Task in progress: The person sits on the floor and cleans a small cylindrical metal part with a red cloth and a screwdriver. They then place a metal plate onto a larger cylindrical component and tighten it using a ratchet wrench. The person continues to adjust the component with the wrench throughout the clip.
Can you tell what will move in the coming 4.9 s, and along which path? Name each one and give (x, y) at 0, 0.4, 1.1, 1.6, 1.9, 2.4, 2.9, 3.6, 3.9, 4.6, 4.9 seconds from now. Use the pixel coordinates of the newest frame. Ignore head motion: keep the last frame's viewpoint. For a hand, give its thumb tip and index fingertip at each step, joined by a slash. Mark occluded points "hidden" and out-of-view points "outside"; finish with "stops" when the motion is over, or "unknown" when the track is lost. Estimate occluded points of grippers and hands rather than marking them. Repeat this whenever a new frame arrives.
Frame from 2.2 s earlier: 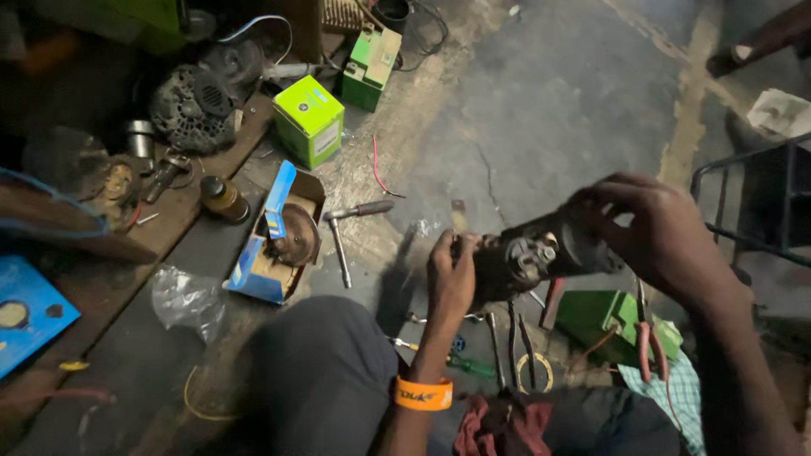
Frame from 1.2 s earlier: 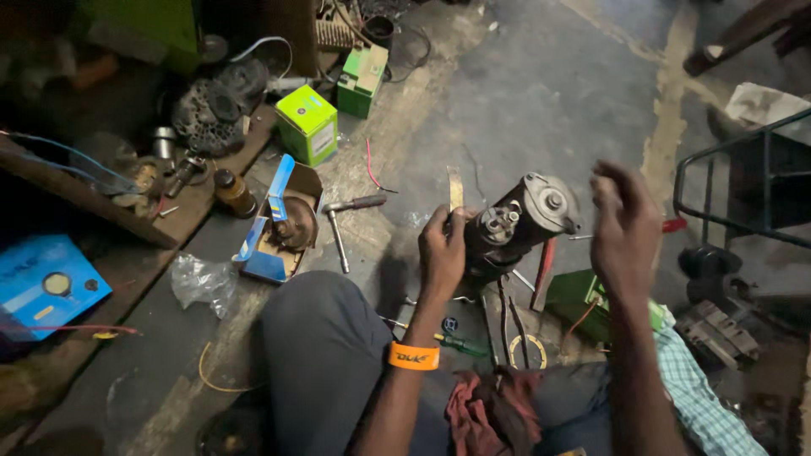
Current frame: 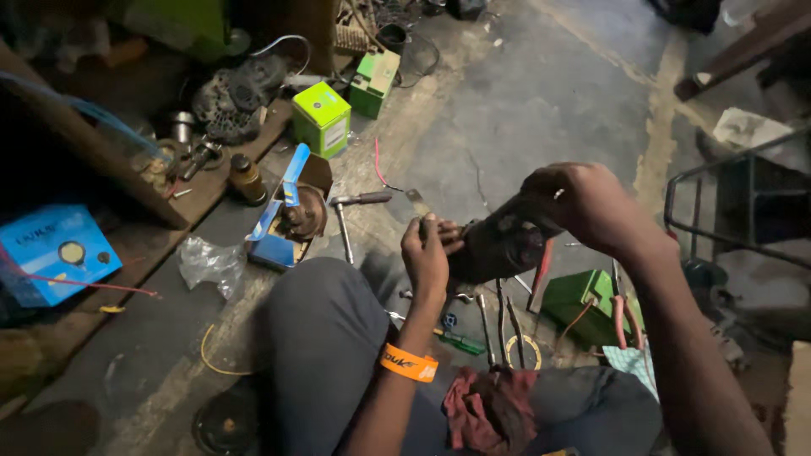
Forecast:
black cylindrical starter motor: (504, 243) (505, 239) (507, 237) (510, 237) (510, 235) (501, 237) (493, 240) (490, 240) (487, 239) (533, 222) (533, 222)
curved metal strip plate: (419, 205) (449, 211) (460, 210) (470, 205) (474, 194) (451, 199) (416, 199) (420, 198) (418, 197) (533, 233) (546, 291)
left hand: (432, 216)/(444, 221) (458, 221)/(458, 229) (467, 221)/(467, 231) (473, 216)/(481, 220) (476, 217)/(483, 222) (454, 210)/(467, 212) (427, 210)/(441, 213) (429, 209)/(441, 211) (427, 208)/(440, 211) (513, 251)/(515, 271) (551, 314)/(543, 312)
right hand: (534, 202)/(525, 188) (535, 197)/(527, 185) (538, 190)/(529, 182) (533, 191)/(526, 182) (538, 190)/(529, 184) (537, 195)/(523, 181) (532, 194)/(524, 184) (525, 191)/(527, 181) (524, 185)/(529, 182) (560, 284)/(544, 273) (561, 307)/(554, 268)

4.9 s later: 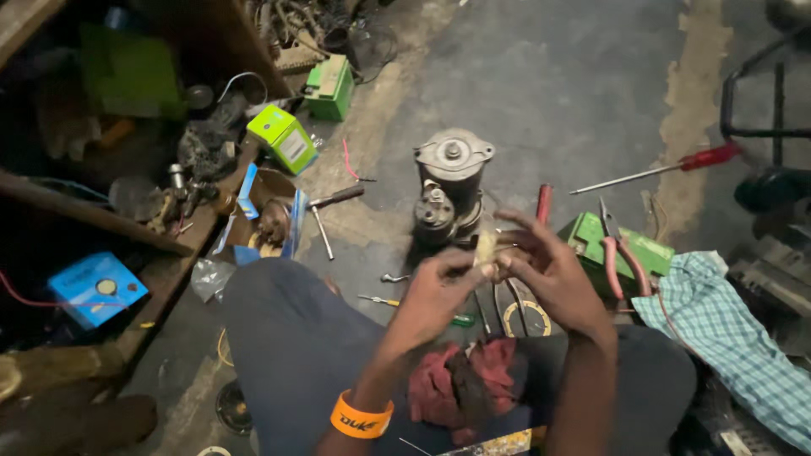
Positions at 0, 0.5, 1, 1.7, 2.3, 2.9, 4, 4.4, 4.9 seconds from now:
black cylindrical starter motor: (449, 184) (449, 184) (441, 201) (450, 203) stops
curved metal strip plate: (485, 248) (476, 228) (502, 219) (503, 192) (481, 113) (482, 111) (458, 169) stops
long thin bolt: hidden (530, 253) (502, 254) (495, 236) (491, 164) (489, 164) (488, 184) stops
left hand: (487, 271)/(489, 270) (517, 247)/(498, 225) (451, 249)/(412, 200) (443, 233)/(417, 179) stops
right hand: (503, 261)/(497, 222) (512, 263)/(515, 237) (533, 252)/(540, 234) (528, 226)/(541, 207) (514, 140)/(530, 125) (512, 139)/(522, 117) (489, 190)/(497, 172) stops

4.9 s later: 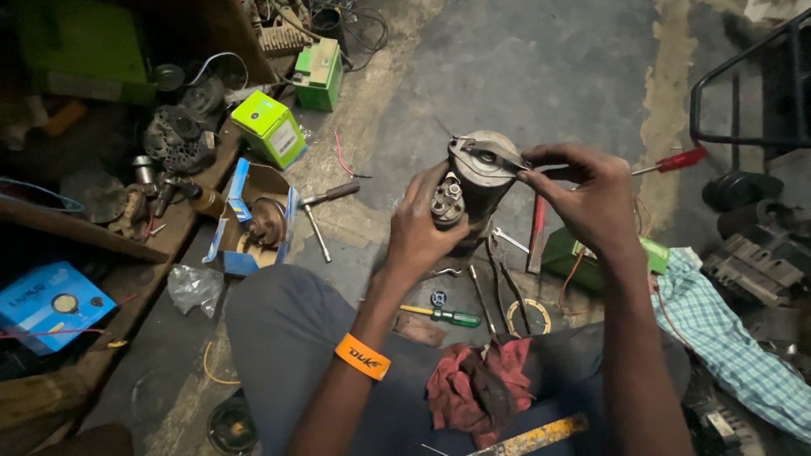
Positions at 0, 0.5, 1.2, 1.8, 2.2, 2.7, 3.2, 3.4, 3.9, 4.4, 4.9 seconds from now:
ratchet wrench with extension bar: (322, 198) (322, 198) (322, 198) (322, 198) (322, 198) (322, 198) (322, 198) (322, 198) (322, 198) (344, 247) (364, 294)
left hand: (465, 215)/(444, 161) (464, 213)/(444, 158) (466, 212)/(449, 160) (463, 213)/(443, 162) (461, 215)/(439, 164) (432, 213)/(399, 161) (398, 208)/(388, 186) (385, 206)/(374, 183) (331, 264)/(322, 242) (331, 218)/(341, 199) (369, 263)/(374, 250)
right hand: (526, 176)/(530, 154) (543, 168)/(535, 157) (511, 196)/(514, 185) (553, 171)/(550, 152) (522, 162)/(520, 156) (545, 198)/(547, 228) (489, 295)/(487, 289) (487, 298)/(486, 292) (483, 309)/(480, 301) (485, 304)/(483, 294) (485, 296)/(480, 285)

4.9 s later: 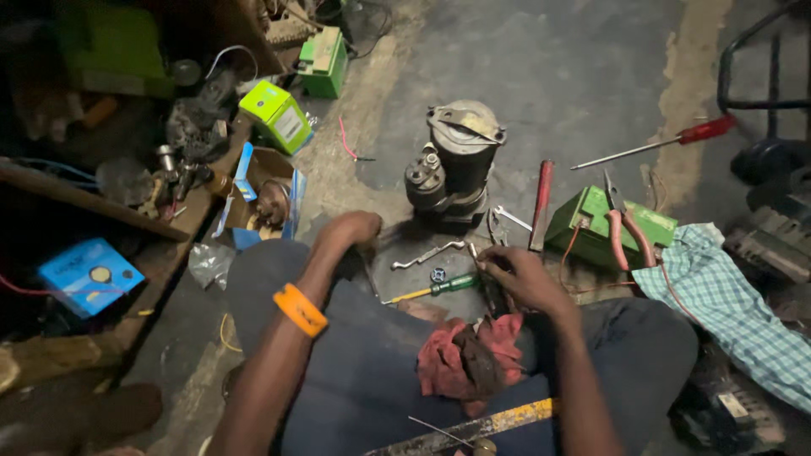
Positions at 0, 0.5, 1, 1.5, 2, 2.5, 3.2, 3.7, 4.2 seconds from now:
black cylindrical starter motor: (454, 162) (454, 162) (460, 180) (455, 182) (450, 182) (438, 181) (415, 163) (414, 170) (408, 173)
ratchet wrench with extension bar: (370, 269) (494, 222) (577, 39) (568, 24) (579, 25) (558, 32) (524, 38) (519, 40) (522, 44)
left hand: (374, 239)/(381, 228) (473, 251)/(489, 211) (504, 116)/(508, 88) (498, 101)/(502, 72) (511, 115)/(495, 92) (505, 119)/(490, 102) (498, 118)/(485, 105) (496, 106)/(482, 100) (496, 110)/(485, 85)
right hand: (481, 266)/(479, 257) (535, 216)/(524, 206) (679, 47)/(663, 51) (656, 46)/(646, 46) (660, 39)/(648, 42) (570, 54)/(583, 20) (539, 28)/(546, 26) (519, 54)/(534, 26) (536, 76)/(552, 26)

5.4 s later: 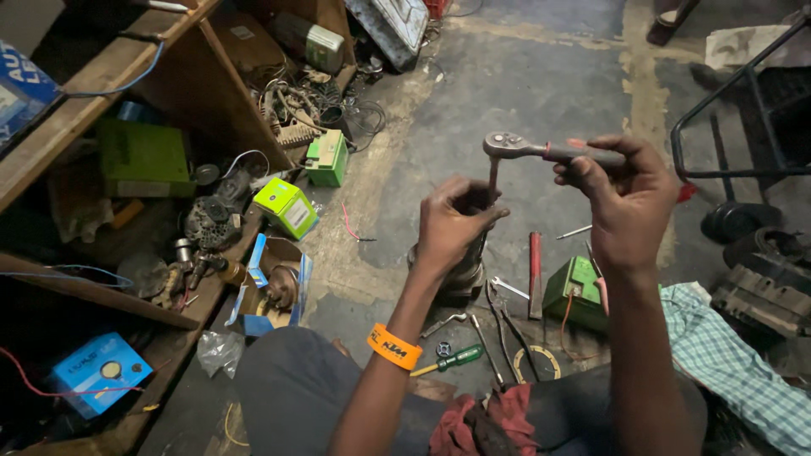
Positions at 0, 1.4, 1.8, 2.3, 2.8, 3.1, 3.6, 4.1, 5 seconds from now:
black cylindrical starter motor: (456, 263) (445, 272) (445, 265) (445, 265) (445, 265) (439, 265) (441, 265) (449, 255) (449, 255)
left hand: (506, 212)/(495, 188) (502, 213)/(482, 184) (488, 211)/(479, 180) (491, 212)/(488, 187) (497, 215)/(486, 176) (500, 213)/(490, 191) (500, 212)/(489, 194) (505, 173)/(487, 155) (501, 180)/(513, 166)

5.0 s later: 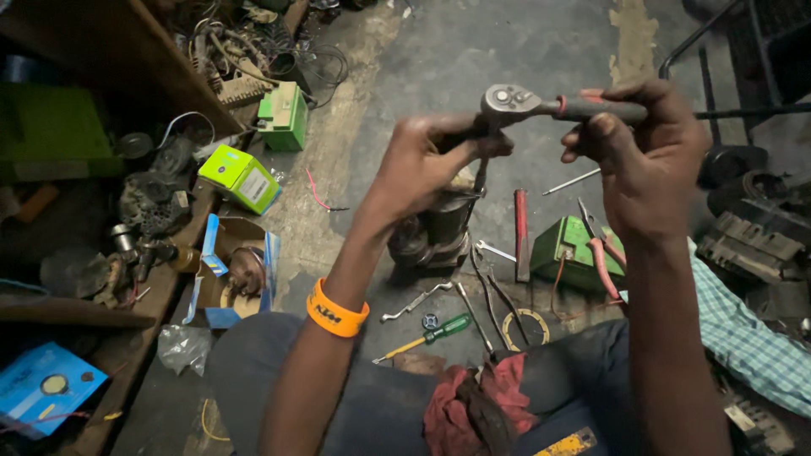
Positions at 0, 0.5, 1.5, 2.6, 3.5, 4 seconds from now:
black cylindrical starter motor: (437, 225) (437, 225) (437, 225) (417, 247) (406, 244) (408, 255)
ratchet wrench with extension bar: (545, 108) (547, 107) (534, 107) hidden (520, 98) (409, 153)
left hand: (495, 143)/(508, 124) (507, 142)/(513, 122) (500, 141)/(486, 126) (472, 145)/(481, 132) (477, 143)/(481, 126) (482, 170)/(486, 152)
right hand: (606, 114)/(613, 101) (602, 111)/(610, 99) (592, 116)/(597, 97) (375, 171)/(382, 146) (574, 100)/(587, 95) (396, 181)/(399, 153)

